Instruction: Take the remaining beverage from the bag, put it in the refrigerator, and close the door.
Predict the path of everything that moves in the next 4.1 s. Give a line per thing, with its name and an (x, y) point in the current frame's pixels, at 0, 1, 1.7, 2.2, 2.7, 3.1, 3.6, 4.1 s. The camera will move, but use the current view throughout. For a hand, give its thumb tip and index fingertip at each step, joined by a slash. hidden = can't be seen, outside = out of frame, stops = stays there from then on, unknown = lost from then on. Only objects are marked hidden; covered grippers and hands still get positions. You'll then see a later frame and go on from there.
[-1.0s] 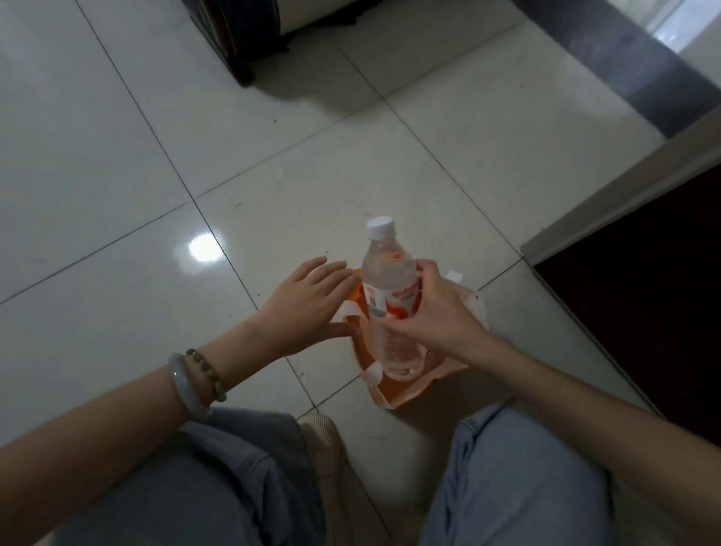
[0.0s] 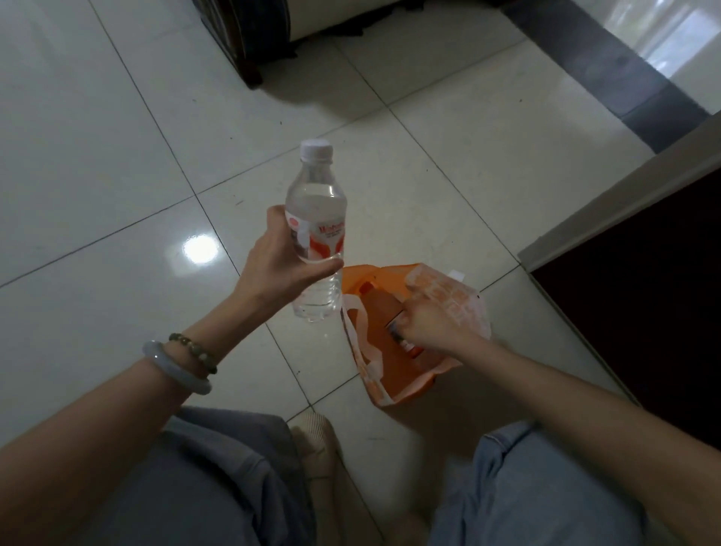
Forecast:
white-capped clear bottle with orange and white label: (317, 231) (321, 227) (373, 185) hidden hidden hidden hidden hidden
red-capped water bottle with blue and red label: (394, 321) (397, 328) (550, 260) hidden hidden hidden hidden hidden
left hand: (343, 260)/(304, 211) (340, 258)/(306, 206) (419, 225)/(358, 102) unknown
right hand: (399, 325)/(402, 334) (382, 337)/(393, 329) (534, 288)/(587, 206) unknown

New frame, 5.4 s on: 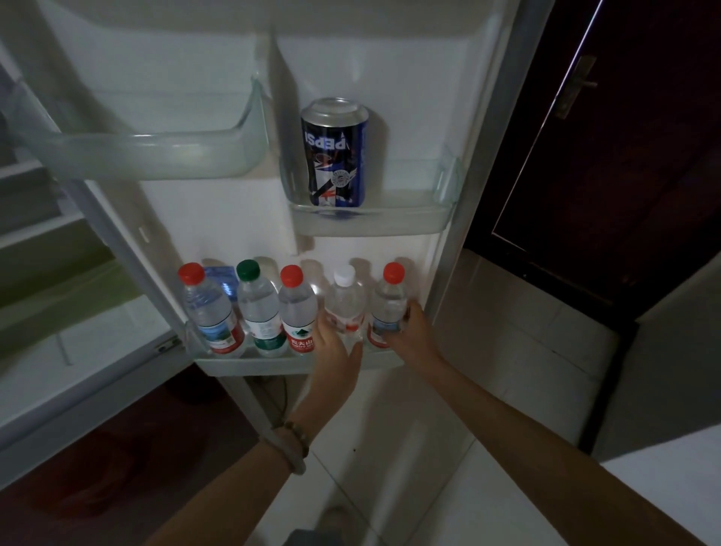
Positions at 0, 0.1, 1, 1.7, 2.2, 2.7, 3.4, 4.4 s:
dark red upper refrigerator door: (279, 175) (279, 175) (279, 175) (272, 252) (189, 425) outside outside outside
left hand: (360, 344)/(325, 306) (358, 356)/(331, 317) (383, 405)/(379, 357) (312, 516)/(317, 451) outside outside outside outside
right hand: (372, 325)/(393, 304) (390, 326)/(402, 311) (464, 392)/(466, 352) (466, 484)/(482, 426) outside outside outside outside

